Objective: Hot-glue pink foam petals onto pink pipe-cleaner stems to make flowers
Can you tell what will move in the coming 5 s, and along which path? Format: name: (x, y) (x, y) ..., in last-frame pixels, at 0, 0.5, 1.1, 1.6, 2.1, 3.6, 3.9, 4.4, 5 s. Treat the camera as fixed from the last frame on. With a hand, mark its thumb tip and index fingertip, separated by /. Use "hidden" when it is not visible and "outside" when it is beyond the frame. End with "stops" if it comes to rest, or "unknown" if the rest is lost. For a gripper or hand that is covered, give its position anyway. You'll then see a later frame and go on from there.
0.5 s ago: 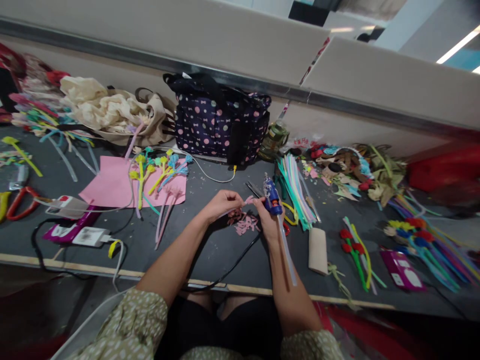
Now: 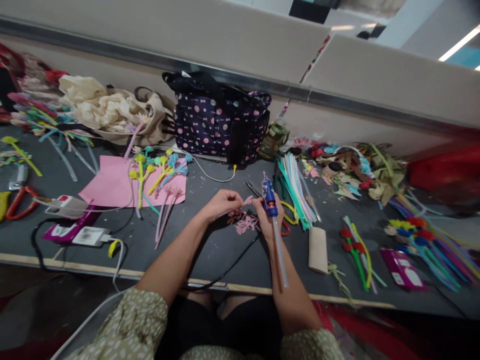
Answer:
blue hot glue gun: (269, 198) (267, 199) (267, 198) (267, 199) hidden (255, 200) stops
pink pipe-cleaner stem with petals: (236, 207) (236, 207) (236, 207) (236, 207) (228, 201) stops
left hand: (244, 204)/(242, 208) (244, 205)/(243, 208) (245, 205)/(243, 207) (246, 204)/(243, 207) (239, 189)/(237, 192) stops

